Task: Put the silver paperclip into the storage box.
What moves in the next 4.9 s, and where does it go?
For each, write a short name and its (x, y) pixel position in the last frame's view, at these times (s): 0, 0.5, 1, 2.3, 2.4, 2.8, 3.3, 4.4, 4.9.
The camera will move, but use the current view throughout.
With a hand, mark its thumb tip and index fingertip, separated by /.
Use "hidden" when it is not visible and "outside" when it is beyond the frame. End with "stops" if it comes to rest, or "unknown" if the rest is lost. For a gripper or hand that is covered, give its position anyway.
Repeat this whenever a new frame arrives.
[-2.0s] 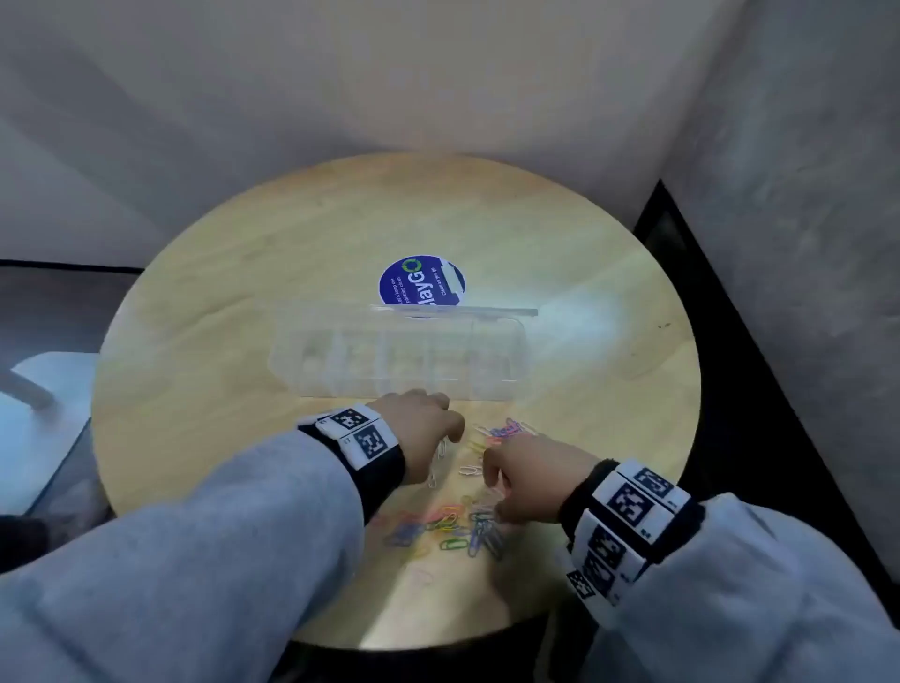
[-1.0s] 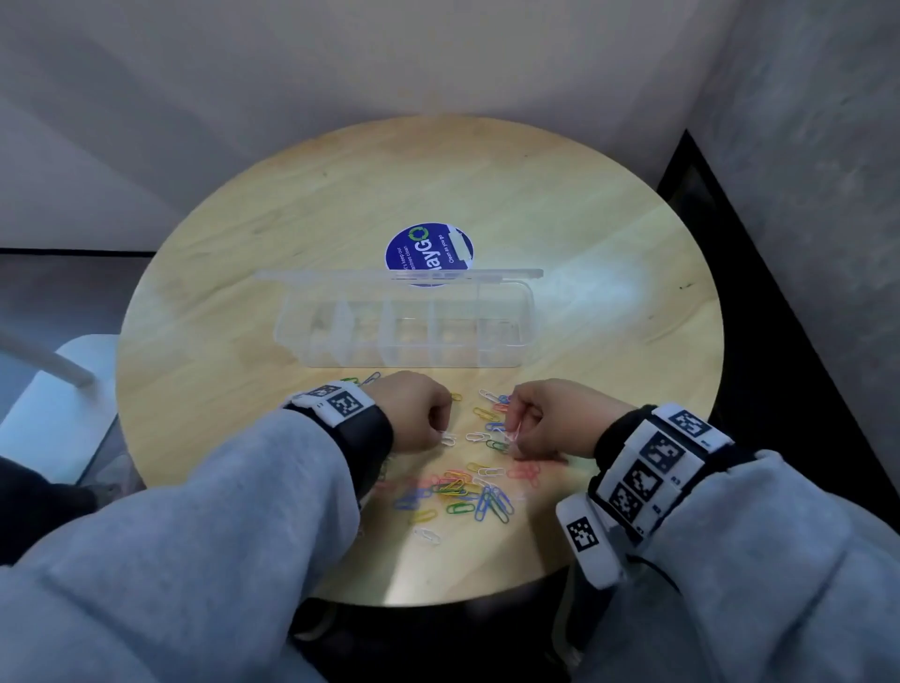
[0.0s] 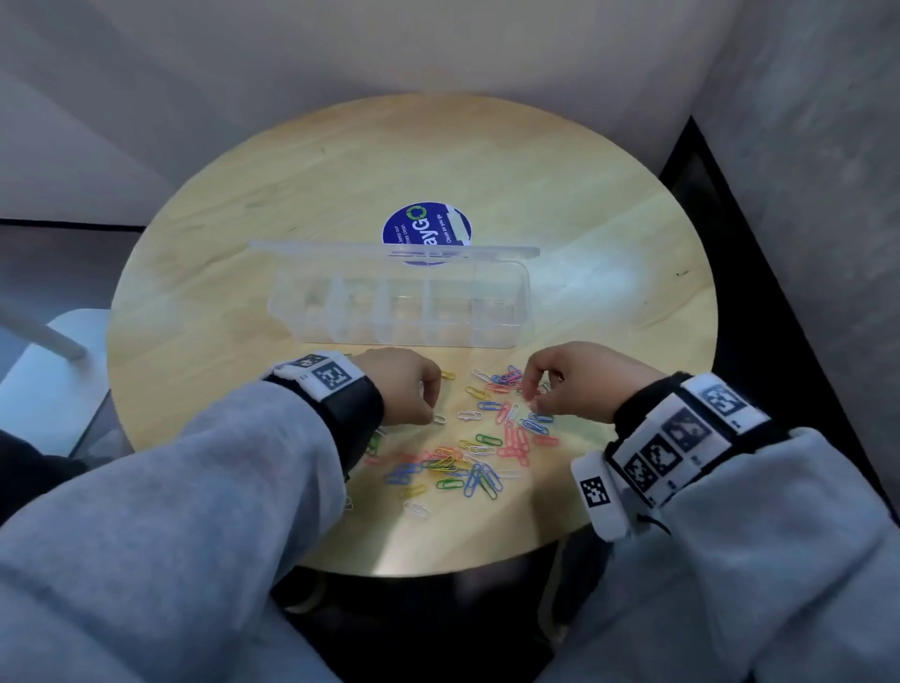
bunch of silver paperclips: (414, 377) (425, 384) (436, 391) hidden hidden (452, 397) (442, 378) hidden (441, 350)
small bunch of silver paperclips: (513, 384) (522, 385) (531, 385) hidden hidden (540, 398) (551, 386) hidden (573, 344)
left hand: (437, 405)/(435, 400) (435, 411)/(438, 407) (455, 389)/(443, 369) (479, 441)/(483, 437) (477, 436)/(478, 437) (468, 390)/(468, 382) (467, 340)/(465, 368) (477, 389)/(469, 378) (459, 329)/(482, 333)
right hand: (532, 404)/(525, 398) (524, 409)/(513, 411) (534, 396)/(533, 382) (543, 423)/(542, 421) (540, 418)/(539, 414) (526, 388)/(515, 395) (524, 361)/(524, 380) (543, 384)/(552, 382) (565, 323)/(559, 330)

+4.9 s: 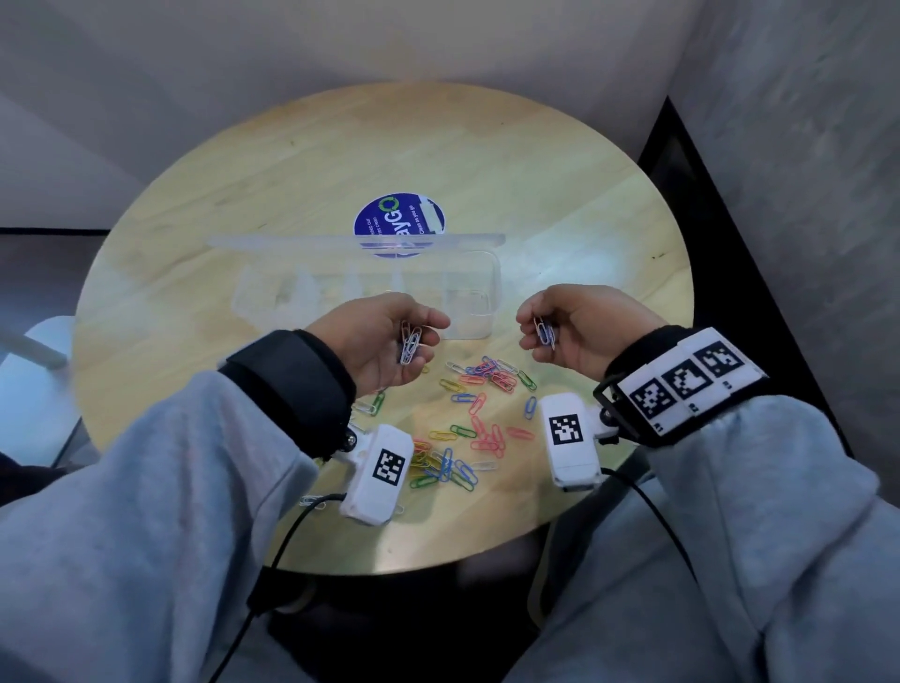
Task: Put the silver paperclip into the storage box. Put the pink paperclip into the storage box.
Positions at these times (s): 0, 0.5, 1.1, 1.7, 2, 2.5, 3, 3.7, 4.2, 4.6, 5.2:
bunch of silver paperclips: (409, 344) hidden hidden (403, 320) (422, 298) (463, 302) stops
small bunch of silver paperclips: (544, 332) hidden hidden (534, 305) (501, 287) (477, 301) stops
left hand: (425, 321)/(448, 324) (449, 360)/(466, 351) (451, 376)/(453, 377) (415, 307)/(432, 301) (424, 278)/(447, 271) (449, 266)/(467, 249) (473, 383)/(471, 368) (475, 398)/(464, 391) (447, 356)/(464, 340) (466, 372)/(467, 373) (491, 445)/(494, 425)
right hand: (534, 311)/(526, 318) (520, 365)/(511, 361) (520, 374)/(518, 373) (530, 289)/(507, 282) (512, 277)/(499, 258) (509, 279)/(489, 270) (520, 385)/(516, 377) (510, 387)/(511, 390) (526, 359)/(498, 360) (533, 357)/(525, 361) (527, 390)/(528, 388)

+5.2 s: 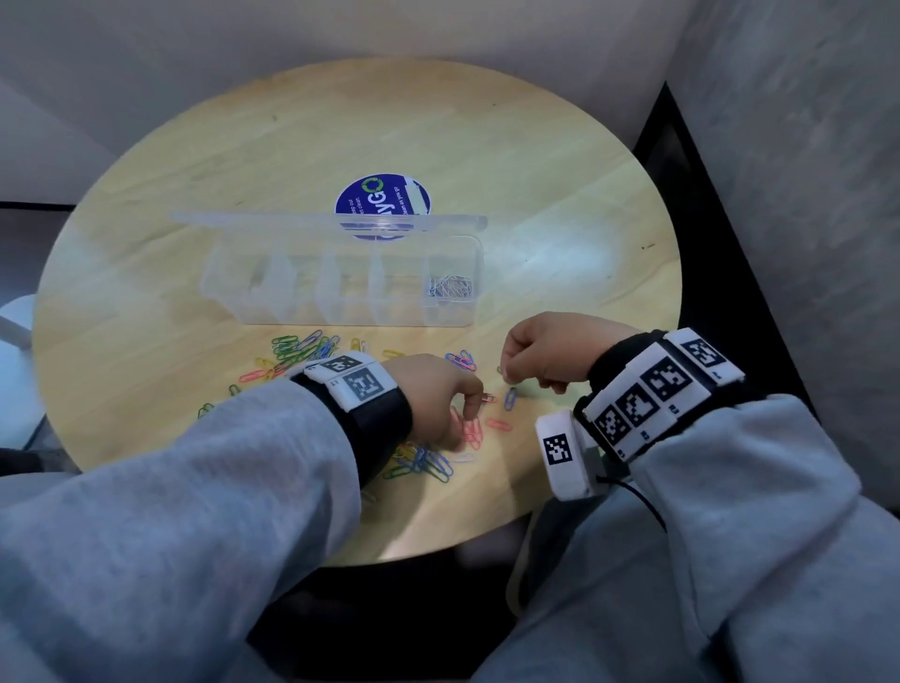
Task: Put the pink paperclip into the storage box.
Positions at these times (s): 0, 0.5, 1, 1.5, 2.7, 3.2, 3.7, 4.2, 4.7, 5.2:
bunch of pink paperclips: hidden hidden (405, 346) hidden (448, 332) hidden hidden hidden hidden (373, 312)
small bunch of pink paperclips: hidden hidden hidden hidden hidden hidden (537, 327) (526, 361) (507, 346) (487, 329)
left hand: (468, 435)/(472, 415) (450, 402)/(438, 394) (420, 339)/(429, 325) (460, 402)/(451, 390) (443, 345)/(453, 329) (466, 355)/(467, 362) (474, 433)/(490, 421) (463, 435)/(454, 425) (428, 384)/(419, 392) (398, 295)/(385, 291)
right hand: (506, 380)/(507, 378) (502, 405)/(497, 385) (493, 396)/(495, 393) (517, 386)/(495, 381) (501, 411)/(499, 416) (511, 355)/(524, 357) (527, 321)/(512, 324) (481, 344)/(503, 348) (466, 360)/(460, 353) (458, 364)/(481, 359)

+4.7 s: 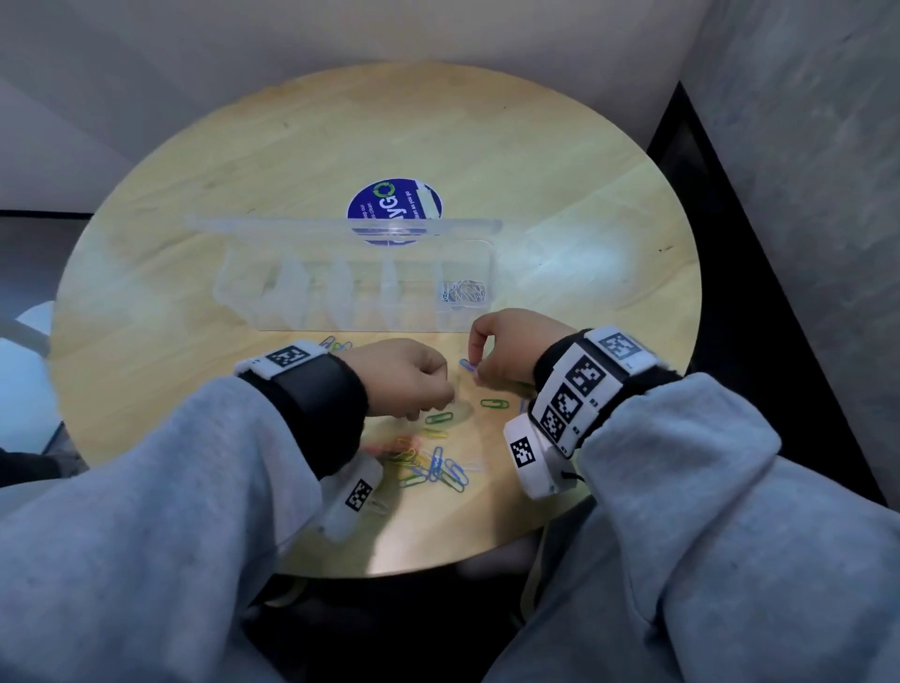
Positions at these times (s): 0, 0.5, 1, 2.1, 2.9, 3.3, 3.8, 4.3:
bunch of pink paperclips: hidden (386, 318) (368, 289) (402, 302) stops
small bunch of pink paperclips: (523, 352) (502, 335) (480, 317) (415, 295) stops
left hand: (443, 392)/(435, 400) (413, 301)/(399, 297) (367, 247)/(396, 254) (354, 311)/(357, 299) (322, 336)/(358, 328) (321, 341)/(359, 328) stops
right hand: (481, 367)/(475, 360) (473, 371)/(497, 365) (468, 302)/(448, 296) (467, 272)/(459, 261) (440, 305)/(450, 320) (445, 305)/(446, 326) (449, 305)/(451, 322) (463, 299)/(446, 319)

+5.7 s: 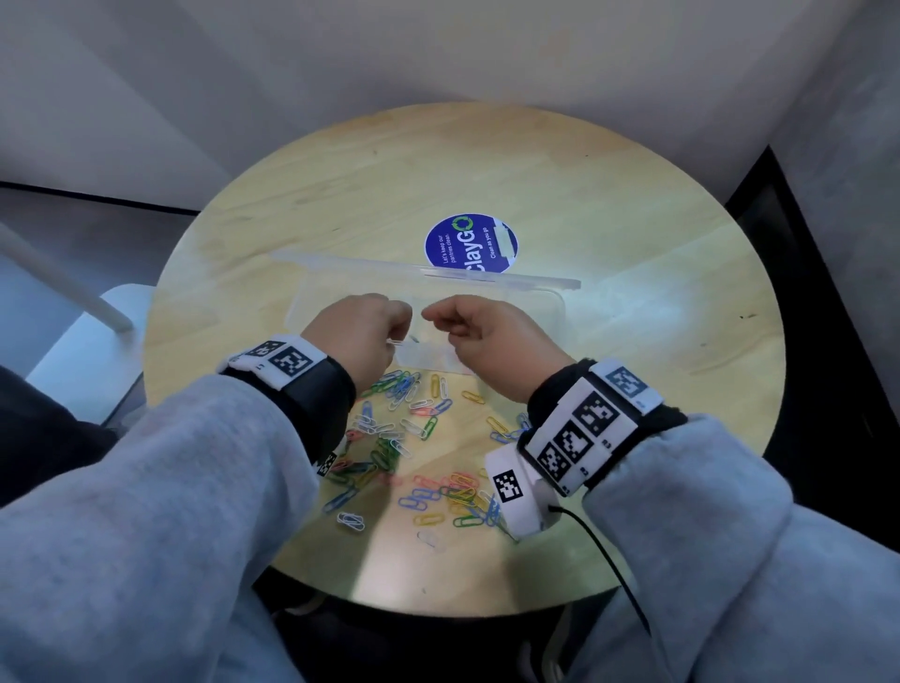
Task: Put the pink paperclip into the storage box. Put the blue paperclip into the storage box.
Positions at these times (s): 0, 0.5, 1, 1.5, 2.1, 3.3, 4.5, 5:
bunch of blue paperclips: hidden hidden hidden hidden (523, 414) hidden (404, 438) hidden
left hand: (390, 337)/(398, 334) (395, 334)/(409, 308) (537, 430)/(545, 408) (528, 419)/(526, 408) (518, 414)/(527, 407) (494, 431)/(499, 424) (416, 424)/(435, 433) (433, 461)/(436, 460)
right hand: (463, 339)/(420, 316) (558, 412)/(551, 416) (559, 410)/(562, 398) (559, 406)/(560, 404) (580, 404)/(569, 399) (616, 426)/(589, 436) (563, 448)/(563, 444) (522, 482)/(529, 485)

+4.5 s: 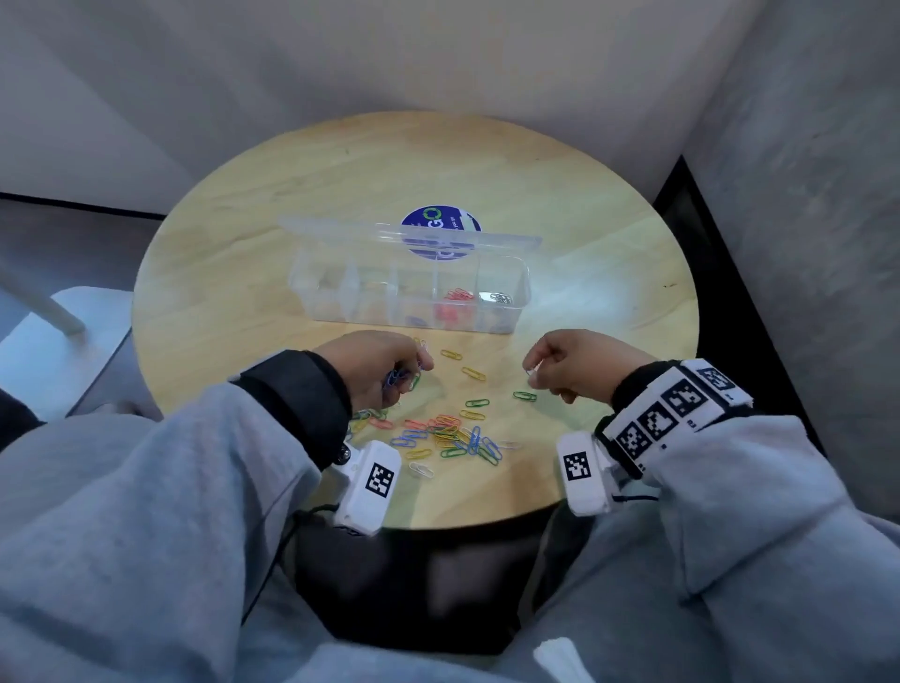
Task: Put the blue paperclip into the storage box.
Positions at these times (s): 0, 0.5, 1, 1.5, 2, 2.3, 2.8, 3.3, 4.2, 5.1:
bunch of blue paperclips: (398, 376) hidden hidden hidden hidden (422, 391) (388, 369) (382, 368) (365, 308) hidden
small bunch of blue paperclips: hidden hidden hidden hidden hidden (485, 402) hidden hidden (486, 354) hidden
left hand: (407, 366)/(425, 368) (422, 399)/(424, 397) (402, 428)/(421, 425) (413, 432)/(412, 422) (417, 436)/(415, 431) (416, 406)/(407, 391) (400, 359)/(415, 358) (410, 325)/(424, 351) (357, 249)/(391, 275) (410, 247)/(424, 257)
right hand: (530, 381)/(529, 376) (497, 411)/(504, 409) (492, 445)/(494, 428) (488, 428)/(495, 426) (497, 426)/(492, 432) (496, 410)/(491, 402) (482, 411)/(480, 412) (472, 441)/(478, 437) (477, 338)/(461, 336) (460, 293)/(439, 272)

